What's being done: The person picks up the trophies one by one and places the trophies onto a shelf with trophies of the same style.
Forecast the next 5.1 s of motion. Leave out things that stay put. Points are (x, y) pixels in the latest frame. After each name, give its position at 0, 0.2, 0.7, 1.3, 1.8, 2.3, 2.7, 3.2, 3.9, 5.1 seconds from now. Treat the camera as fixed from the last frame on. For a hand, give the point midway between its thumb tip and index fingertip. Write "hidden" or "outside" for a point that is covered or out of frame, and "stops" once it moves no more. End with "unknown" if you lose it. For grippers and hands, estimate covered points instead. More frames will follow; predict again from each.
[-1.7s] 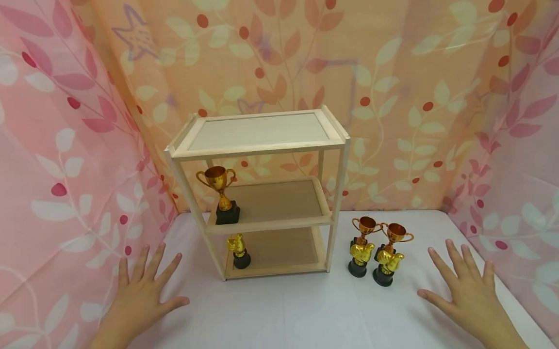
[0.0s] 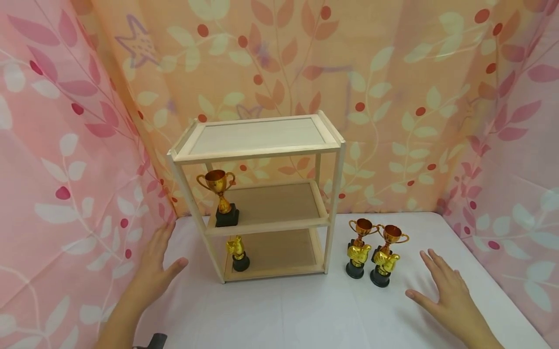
gold thumbs-up trophy: (383, 268) (383, 268) (383, 268) (383, 268) (383, 268) (383, 268) (383, 268) (382, 267) (383, 267) (399, 253)
left hand: (178, 240) (179, 238) (186, 233) (192, 227) (202, 236) (205, 236) stops
right hand: (415, 273) (414, 274) (411, 270) (404, 268) (398, 267) (392, 268) (389, 270) (384, 272) (384, 273) (399, 261)

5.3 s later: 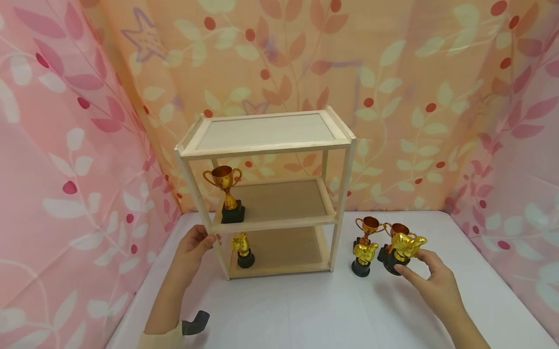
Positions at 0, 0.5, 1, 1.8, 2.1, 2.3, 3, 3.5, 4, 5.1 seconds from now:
gold thumbs-up trophy: (401, 253) (377, 249) (345, 255) (316, 260) (305, 257) (298, 259) (284, 255) (274, 247) (269, 247) (264, 247)
right hand: (403, 260) (378, 261) (344, 264) (316, 266) (307, 262) (300, 263) (286, 258) (275, 250) (271, 249) (266, 252)

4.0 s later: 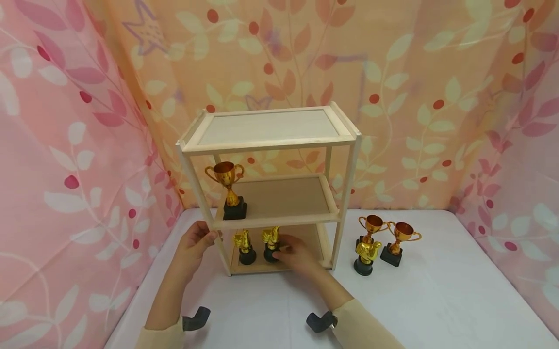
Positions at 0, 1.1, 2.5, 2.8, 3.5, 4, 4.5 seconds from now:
right hand: (273, 247) (268, 249) (279, 253) (285, 258) (316, 262) (354, 252) (376, 244)

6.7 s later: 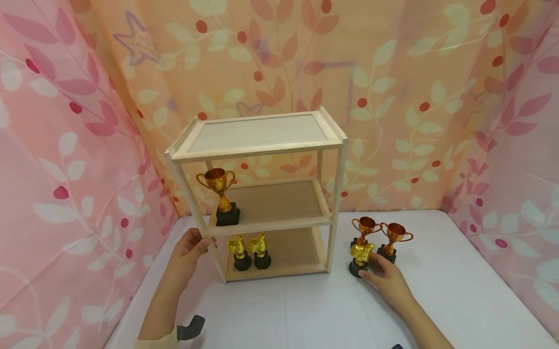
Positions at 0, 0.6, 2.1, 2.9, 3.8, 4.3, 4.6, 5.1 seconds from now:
gold thumbs-up trophy: (360, 260) (360, 260) (361, 256) (336, 266) (308, 260) (296, 258) (291, 255) (288, 252)
right hand: (362, 263) (362, 263) (362, 262) (338, 271) (310, 265) (297, 263) (293, 259) (290, 256)

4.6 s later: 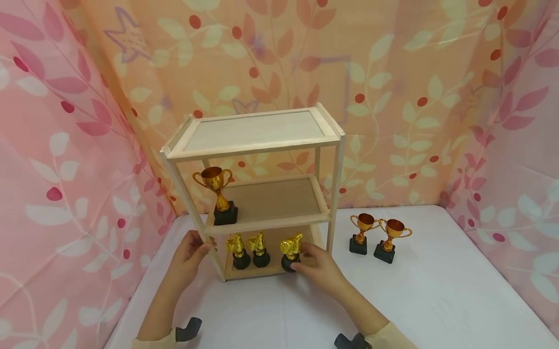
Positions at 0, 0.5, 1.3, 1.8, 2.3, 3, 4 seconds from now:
gold thumbs-up trophy: (290, 253) (287, 250) (280, 246) stops
right hand: (292, 257) (289, 254) (283, 250) (281, 249) (280, 251) (282, 252) (295, 264)

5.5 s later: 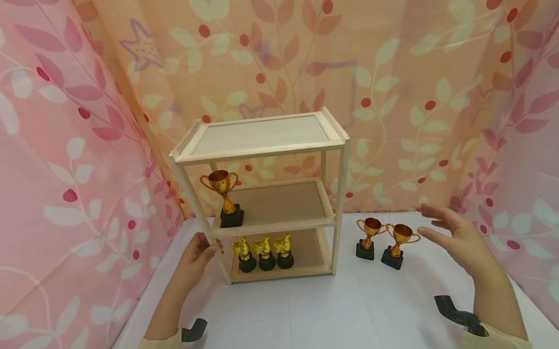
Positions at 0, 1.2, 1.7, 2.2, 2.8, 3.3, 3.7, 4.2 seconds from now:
right hand: (420, 219) (408, 244) (401, 254) (399, 255) (398, 256) (399, 254) (400, 252) (403, 247)

